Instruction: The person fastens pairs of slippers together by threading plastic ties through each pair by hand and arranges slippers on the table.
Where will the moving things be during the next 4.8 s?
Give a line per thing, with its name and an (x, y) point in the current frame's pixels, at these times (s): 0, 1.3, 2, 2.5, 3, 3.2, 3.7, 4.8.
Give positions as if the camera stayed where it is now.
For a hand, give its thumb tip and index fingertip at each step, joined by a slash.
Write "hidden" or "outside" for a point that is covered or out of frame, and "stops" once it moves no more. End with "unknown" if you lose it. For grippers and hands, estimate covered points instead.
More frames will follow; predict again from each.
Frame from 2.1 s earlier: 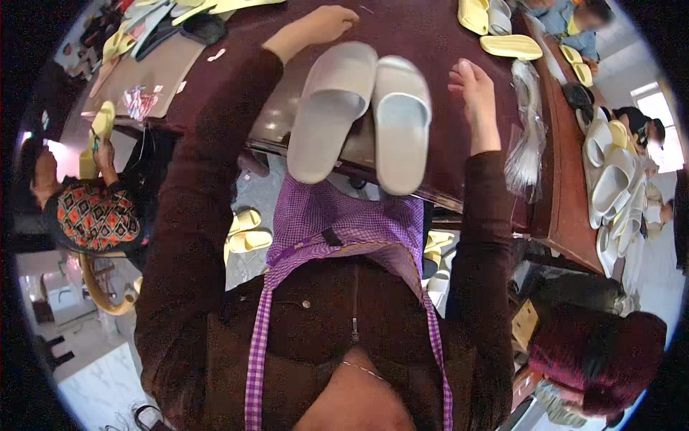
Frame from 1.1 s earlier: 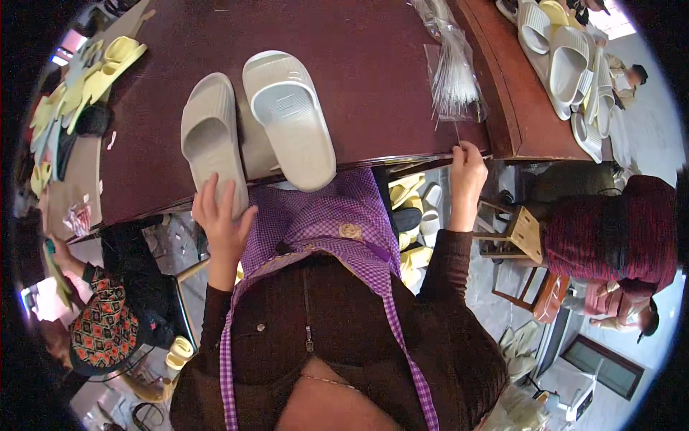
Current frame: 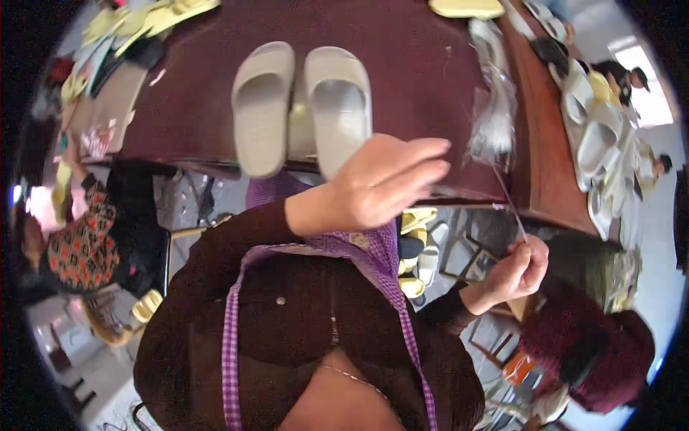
grey ribbed slipper: (262, 108) (262, 108) (262, 108) (262, 108) (262, 108) (262, 108) (378, 140) (388, 156)
grey ribbed slipper: (339, 108) (339, 108) (339, 108) (413, 130) (414, 136) stops
thin clear plastic tie: (509, 203) (362, 176) (361, 181) (392, 121) (439, 91) (450, 103) (448, 81) (409, 92)
left hand: (425, 188)/(440, 166) (340, 190)/(337, 188) (347, 195)/(341, 193) (389, 141)/(382, 140) (384, 125)/(376, 124) (395, 130)/(387, 127) (409, 142)/(400, 134) (425, 166)/(417, 156)
right hand: (529, 247)/(528, 243) (434, 168)/(432, 159) (381, 173)/(382, 167) (410, 128)/(402, 118) (454, 98)/(453, 92) (453, 106)/(458, 114) (446, 88)/(443, 87) (413, 98)/(411, 99)

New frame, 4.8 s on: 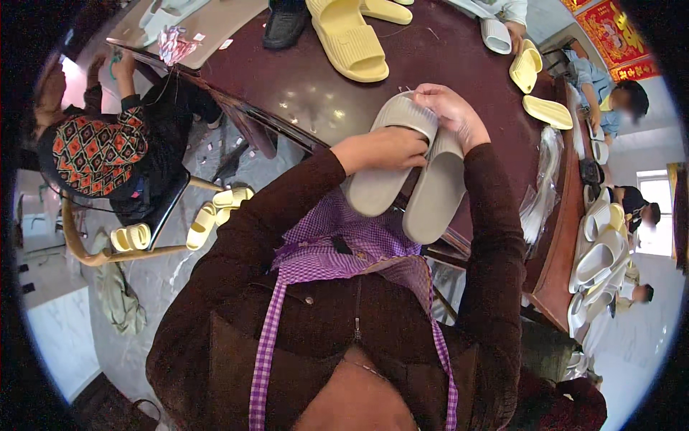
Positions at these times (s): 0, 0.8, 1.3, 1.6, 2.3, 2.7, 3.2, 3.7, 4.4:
grey ribbed slipper: (388, 156) (370, 157) (371, 156) (373, 154) (375, 168) (372, 168) (372, 160) (390, 160) hidden
grey ribbed slipper: (436, 185) (411, 178) (413, 174) (412, 175) (411, 184) (410, 182) (415, 178) (438, 159) hidden
thin clear plastic tie: (408, 92) (421, 85) (420, 90) (422, 85) (420, 100) (420, 97) (420, 103) hidden hidden
yellow ribbed slipper: (334, 11) (334, 11) (334, 11) (334, 11) (334, 11) (334, 11) (334, 11) (334, 11) (339, 38)
yellow ribbed slipper: (353, 45) (353, 45) (353, 45) (353, 45) (353, 45) (353, 45) (353, 45) (353, 45) (383, 84)
left hand: (424, 166)/(416, 156) (415, 87)/(418, 84) (421, 88)/(421, 86) (417, 84)/(419, 80) (417, 98)/(418, 94) (415, 100)/(416, 97) (383, 86)/(385, 81) (363, 97)/(362, 93) (374, 71)/(369, 66)
right hand: (413, 98)/(410, 99) (417, 97)/(414, 97) (414, 98)/(412, 97) (421, 94)/(418, 93) (424, 101)/(421, 103) (422, 103)/(421, 105) (444, 145)/(446, 143) (426, 150)/(437, 151) (521, 160)/(518, 151)

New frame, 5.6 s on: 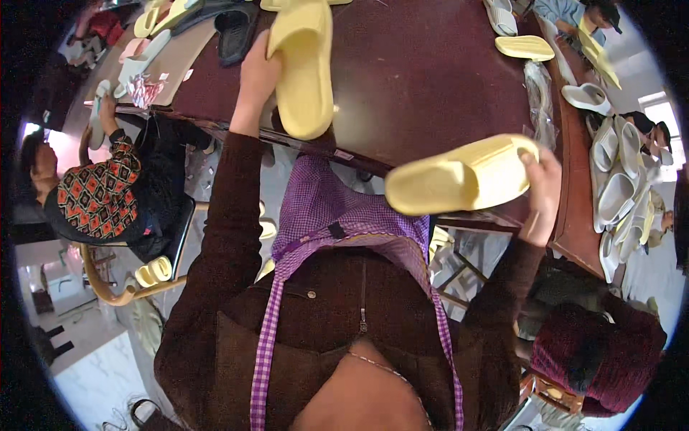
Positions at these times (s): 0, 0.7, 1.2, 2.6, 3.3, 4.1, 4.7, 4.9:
yellow ribbed slipper: (303, 67) (364, 95) (368, 82) (373, 84) (373, 84) (373, 84) (373, 84) (380, 94)
yellow ribbed slipper: (463, 176) (432, 103) (447, 97) (447, 97) (430, 99) (434, 108) (430, 115) (430, 119)
thin clear plastic tie: hidden hidden (514, 177) (521, 229) (399, 121) (448, 53) stops
left hand: (276, 47)/(269, 29) (340, 93)/(335, 70) (356, 105)/(361, 89) (449, 194)/(455, 188) (391, 134)/(383, 135) (422, 112)/(416, 110) (424, 120)/(420, 120) (409, 100)/(407, 97)
right hand: (523, 153)/(520, 140) (454, 138)/(456, 130) (509, 202)/(512, 185) (599, 262)/(603, 257) (451, 111)/(454, 100) (447, 59)/(454, 63) stops

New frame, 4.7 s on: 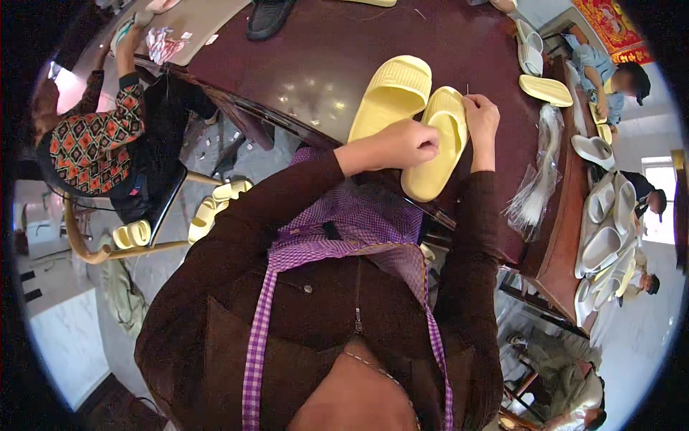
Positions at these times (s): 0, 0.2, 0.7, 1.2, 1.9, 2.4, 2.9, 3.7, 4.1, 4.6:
yellow ribbed slipper: (390, 102) (394, 115) (395, 116) (400, 107) (392, 132) (394, 134) (393, 136) (399, 137) (398, 119) (424, 123)
yellow ribbed slipper: (436, 144) (435, 148) (435, 148) (435, 148) (431, 153) (428, 150) (428, 152) (432, 155) (441, 138) (462, 121)
thin clear plastic tie: (467, 92) (466, 91) (416, 65) (435, 53) (434, 63) (430, 66) (428, 68) (433, 78) (440, 72) hidden
grey ribbed slipper: hidden hidden hidden hidden (369, 4) (369, 4) (369, 4) (369, 4) (369, 4) outside
left hand: (433, 152)/(429, 150) (421, 127)/(420, 124) (421, 126)/(420, 123) (424, 115)/(426, 108) (426, 64)/(429, 64) (427, 67)/(428, 65) (427, 68)/(427, 67) (427, 77)/(428, 80) (378, 41)/(374, 33) outside
right hand: (466, 98)/(469, 96) (464, 96)/(467, 93) (420, 68)/(418, 67) (433, 60)/(430, 61) (431, 71)/(427, 71) (434, 72)/(428, 74) (433, 75)/(427, 77) (439, 80)/(435, 82) (454, 125)/(456, 123) (457, 124)/(461, 134)

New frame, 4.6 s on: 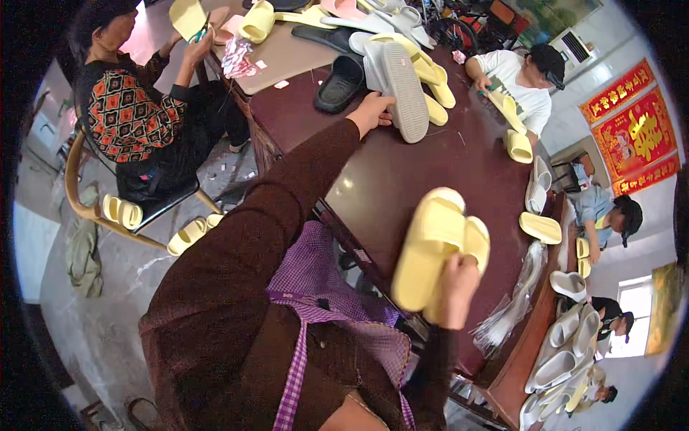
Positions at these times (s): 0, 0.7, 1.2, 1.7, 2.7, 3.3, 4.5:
yellow ribbed slipper: (428, 248) (546, 324) (546, 324) (546, 324) (546, 324) (546, 324) hidden
yellow ribbed slipper: (463, 262) (566, 342) (566, 342) (566, 342) (566, 342) (566, 342) hidden
black slipper: (340, 84) (334, 78) (360, 96) (418, 183) (466, 227) (549, 343) (555, 332)
black slipper: (325, 38) (325, 38) (325, 38) (469, 227) (488, 266) (548, 369) (564, 328)
grey ribbed slipper: (405, 92) (396, 100) (396, 100) (396, 100) (396, 100) (396, 100) (469, 258)
grey ribbed slipper: (380, 67) (379, 79) (379, 79) (379, 79) (379, 79) (379, 79) (504, 234)
left hand: (395, 98)/(386, 95) (348, 65)/(341, 58) (348, 72)/(348, 69) (458, 194)/(458, 188) (392, 206)/(395, 196) (388, 209)/(391, 199) (442, 249)/(467, 213)
right hand: (456, 255)/(457, 263) (515, 318)/(514, 317) (455, 324)/(454, 322) (459, 272)/(467, 261) (458, 286)/(461, 276) (524, 383)/(536, 385) (524, 315)/(527, 304)

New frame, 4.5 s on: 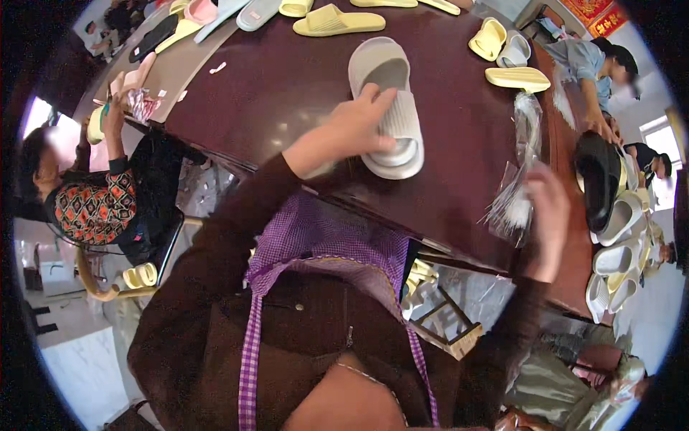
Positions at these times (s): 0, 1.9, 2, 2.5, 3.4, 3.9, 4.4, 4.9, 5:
grey ribbed slipper: (392, 129) (234, 221) (231, 222) (296, 220) (409, 162) (387, 146) stops
grey ribbed slipper: (379, 69) (178, 194) (175, 194) (253, 162) (312, 122) (330, 131) (332, 126) (329, 122) (328, 121)
thin clear plastic tie: hidden hidden hidden hidden hidden hidden (483, 222) (480, 219) (468, 220)
left hand: (388, 143)/(393, 92) (155, 233)/(147, 224) (151, 230)/(143, 220) (212, 147)/(225, 147) (298, 49)/(305, 43) (344, 137)/(350, 121) (364, 181)/(372, 170) (357, 181)/(366, 170) (357, 180)/(366, 168)
right hand: (536, 182)/(534, 168) (278, 226)/(274, 205) (279, 225)/(274, 204) (372, 218)/(371, 190) (437, 81)/(439, 64) (425, 206)/(425, 197) (473, 249)/(478, 231) (468, 249)/(471, 231) (453, 253)/(456, 236)

